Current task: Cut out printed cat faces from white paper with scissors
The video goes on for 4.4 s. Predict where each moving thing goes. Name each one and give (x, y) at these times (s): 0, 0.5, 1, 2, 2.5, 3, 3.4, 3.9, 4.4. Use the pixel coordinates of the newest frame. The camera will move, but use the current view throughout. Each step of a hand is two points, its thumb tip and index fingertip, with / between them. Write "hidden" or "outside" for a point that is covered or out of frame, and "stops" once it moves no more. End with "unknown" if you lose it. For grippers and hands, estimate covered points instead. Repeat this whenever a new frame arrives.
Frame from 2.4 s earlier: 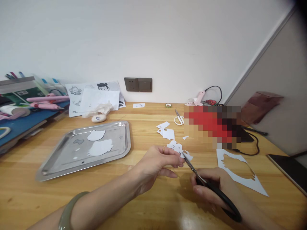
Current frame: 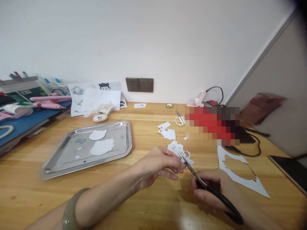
left hand: (186, 166)/(183, 167) (185, 165)/(183, 165) (183, 159)/(183, 160) (184, 158)/(184, 160) (185, 161)/(185, 162) (188, 164)/(188, 165) stops
right hand: (191, 192)/(204, 199) (190, 190)/(202, 197) (189, 184)/(199, 194) (189, 183)/(197, 192) (190, 189)/(196, 196) (189, 188)/(194, 195) (188, 188)/(197, 196) (189, 186)/(195, 194) (190, 187)/(198, 195)

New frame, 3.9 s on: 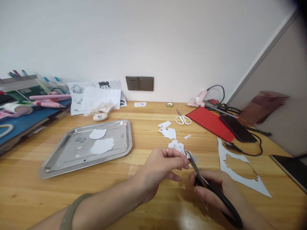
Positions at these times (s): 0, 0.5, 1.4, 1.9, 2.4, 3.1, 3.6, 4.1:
right hand: (190, 186)/(196, 194) (191, 187)/(199, 195) (194, 191)/(200, 197) (194, 192)/(202, 198) (194, 190)/(201, 197) stops

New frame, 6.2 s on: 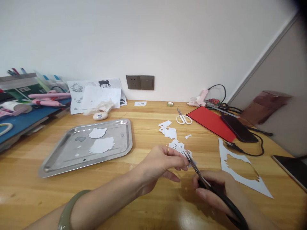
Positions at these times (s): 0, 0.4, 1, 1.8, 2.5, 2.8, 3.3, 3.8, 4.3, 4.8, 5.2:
black-handled scissors: (208, 185) (208, 185) (208, 185) (208, 185) (207, 185) (206, 185) (206, 185) (206, 185) (208, 180) (205, 180) (208, 175)
small paper piece with printed black oval: (189, 160) (188, 160) (188, 159) (187, 158) (188, 159) (188, 160) (188, 160) (186, 159) (186, 161) (187, 162) (188, 167)
right hand: (194, 191)/(202, 198) (194, 190)/(204, 198) (195, 190)/(205, 200) (193, 191)/(204, 200) (193, 190)/(199, 198) (193, 191)/(202, 199) (192, 190)/(202, 199) (192, 190)/(199, 200) (191, 185)/(196, 191) (191, 183)/(192, 186) (191, 172)/(190, 177)

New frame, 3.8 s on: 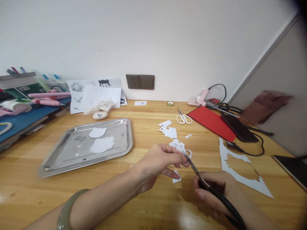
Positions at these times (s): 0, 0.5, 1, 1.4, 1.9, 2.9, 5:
black-handled scissors: (207, 185) (208, 180) (206, 180) (208, 174) (205, 175) (211, 168) (211, 169)
small paper piece with printed black oval: (187, 159) (187, 160) (188, 162) (189, 167) (191, 172) hidden hidden
left hand: (188, 162)/(187, 163) (188, 163)/(187, 162) (187, 164)/(189, 161) (192, 168)/(187, 161) (195, 172)/(187, 166) (180, 182)/(183, 180) (187, 208)/(198, 205)
right hand: (192, 190)/(200, 200) (192, 185)/(197, 191) (192, 183)/(193, 186) (192, 172)/(191, 177) (191, 173)/(192, 179) (196, 165)/(199, 173) (198, 168)/(198, 172)

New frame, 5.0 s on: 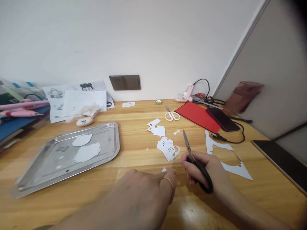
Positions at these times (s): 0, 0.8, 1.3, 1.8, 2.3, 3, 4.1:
black-handled scissors: (194, 161) (194, 162) (192, 163) (190, 163) (190, 165) (189, 166) (188, 167)
left hand: (169, 204)/(181, 199) (168, 168)/(171, 167) (173, 165)/(168, 162) (177, 169)/(170, 161) (176, 164)/(171, 161) (176, 165)/(176, 168) (174, 163)/(173, 161)
right hand: (183, 162)/(183, 166) (181, 160)/(182, 168) (180, 164)/(177, 164) (178, 163)/(177, 169) (176, 165)/(176, 170) (175, 166)/(177, 175) (175, 166)/(176, 172)

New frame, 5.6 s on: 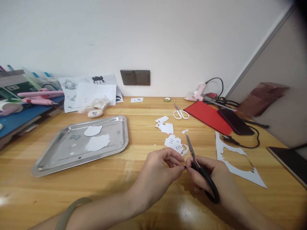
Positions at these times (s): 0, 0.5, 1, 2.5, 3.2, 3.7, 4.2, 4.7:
black-handled scissors: (199, 167) (199, 168) (201, 174) (196, 177) stops
small paper piece with printed black oval: (185, 167) (185, 162) (184, 156) (181, 155) stops
left hand: (185, 167)/(185, 165) (186, 169)/(185, 172) (185, 157)/(184, 160) (182, 156)/(183, 159) stops
right hand: (185, 166)/(187, 173) (185, 168)/(188, 176) (188, 179)/(185, 179) (184, 183)/(186, 188) (183, 184)/(183, 185) (184, 183)/(185, 187) (185, 184)/(189, 188) (187, 183)/(189, 189)

